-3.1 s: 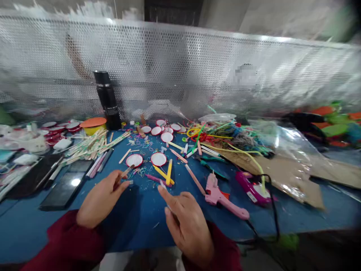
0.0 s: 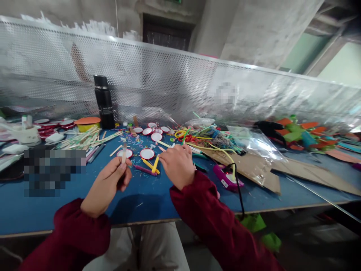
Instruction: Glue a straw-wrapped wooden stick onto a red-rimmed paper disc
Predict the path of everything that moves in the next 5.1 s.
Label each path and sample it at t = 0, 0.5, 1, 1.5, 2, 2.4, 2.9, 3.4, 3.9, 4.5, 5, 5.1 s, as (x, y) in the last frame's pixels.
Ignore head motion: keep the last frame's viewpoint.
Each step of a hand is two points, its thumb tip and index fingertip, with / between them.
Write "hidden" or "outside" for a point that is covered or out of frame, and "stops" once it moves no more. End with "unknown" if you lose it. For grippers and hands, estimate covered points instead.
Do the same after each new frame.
wooden craft stick: (124, 155) (129, 163) (133, 169) (133, 169) (133, 170) (133, 171) (120, 165) (125, 168) (138, 170) stops
light pink marker: (162, 149) (162, 149) (162, 149) (162, 149) (165, 151) (164, 154) (160, 163) (148, 178) (164, 191) (155, 190) stops
left hand: (129, 162)/(131, 164) (133, 171)/(135, 174) (136, 177)/(137, 181) (136, 177)/(137, 181) (136, 176)/(138, 182) (136, 177)/(137, 181) (130, 173)/(128, 176) (140, 173)/(141, 171) (142, 175)/(144, 178) (146, 181)/(146, 185) stops
right hand: (161, 157)/(160, 160) (167, 148)/(165, 150) (171, 152)/(171, 155) (169, 150)/(169, 151) (168, 152)/(172, 149) (172, 146)/(176, 143) (172, 157)/(167, 167) (165, 173)/(157, 183) (158, 179)/(155, 177) (152, 183)/(150, 187) stops

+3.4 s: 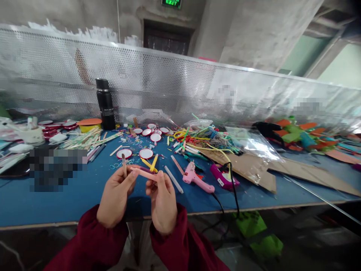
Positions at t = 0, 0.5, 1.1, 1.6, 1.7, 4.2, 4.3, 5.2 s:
wooden craft stick: (124, 165) (136, 167) (139, 167) (137, 168) (137, 168) (133, 168) stops
light pink marker: (144, 174) (158, 183) (150, 182) (151, 183) (150, 181) hidden hidden hidden
left hand: (137, 169)/(139, 169) (140, 172)/(142, 175) (144, 178)/(144, 182) (144, 176)/(144, 179) (144, 176)/(143, 180) (140, 173)/(141, 175) stops
right hand: (161, 170)/(154, 180) (155, 176)/(152, 173) (149, 179)/(147, 183) stops

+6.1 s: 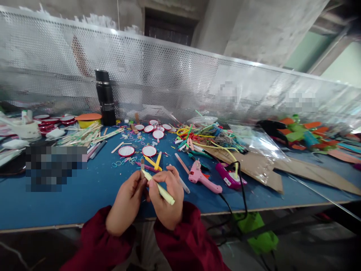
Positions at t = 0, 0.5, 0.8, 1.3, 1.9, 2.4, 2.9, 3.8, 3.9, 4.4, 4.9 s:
wooden craft stick: (142, 168) (141, 167) (140, 169) (136, 168) (133, 168) (136, 168) (142, 170) stops
bright yellow marker: (152, 163) (152, 163) (152, 163) (152, 163) (148, 160) (172, 165) (169, 184) (163, 188) stops
left hand: (147, 178)/(146, 188) (147, 177)/(147, 185) (148, 176)/(148, 181) (144, 174)/(145, 176) (142, 174)/(144, 177) (144, 175)/(146, 177) (149, 178)/(150, 182) (148, 179)/(148, 185) (148, 179)/(148, 185) (147, 178)/(147, 185) (148, 178)/(150, 181)
right hand: (154, 179)/(154, 183) (153, 179)/(153, 183) (158, 175)/(156, 177) (177, 155)/(175, 151) (149, 159)/(156, 161) (173, 158)/(166, 151) (166, 177)/(158, 172) (159, 180)/(157, 185) (157, 181)/(155, 185) (156, 182)/(154, 184) (156, 181)/(154, 182)

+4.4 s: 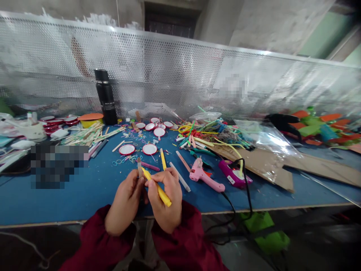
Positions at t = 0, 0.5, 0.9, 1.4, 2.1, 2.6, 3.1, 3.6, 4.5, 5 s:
bright yellow marker: (157, 188) (157, 188) (155, 188) (155, 188) (155, 196) (155, 204) (152, 219) (151, 217) (154, 217) (156, 217)
left hand: (146, 177)/(145, 183) (146, 177)/(148, 179) (146, 177)/(145, 184) (147, 177)/(146, 183) (145, 175)/(147, 175) (145, 175)/(145, 179) (139, 173)/(143, 175) (146, 177)/(144, 187) stops
right hand: (153, 180)/(151, 183) (153, 180)/(151, 181) (151, 180)/(149, 182) (151, 181)/(149, 182) (152, 181)/(150, 181) (151, 182)/(149, 176) (149, 189)/(147, 183) (150, 189)/(148, 191) (155, 187)/(154, 193) (156, 187)/(155, 193)

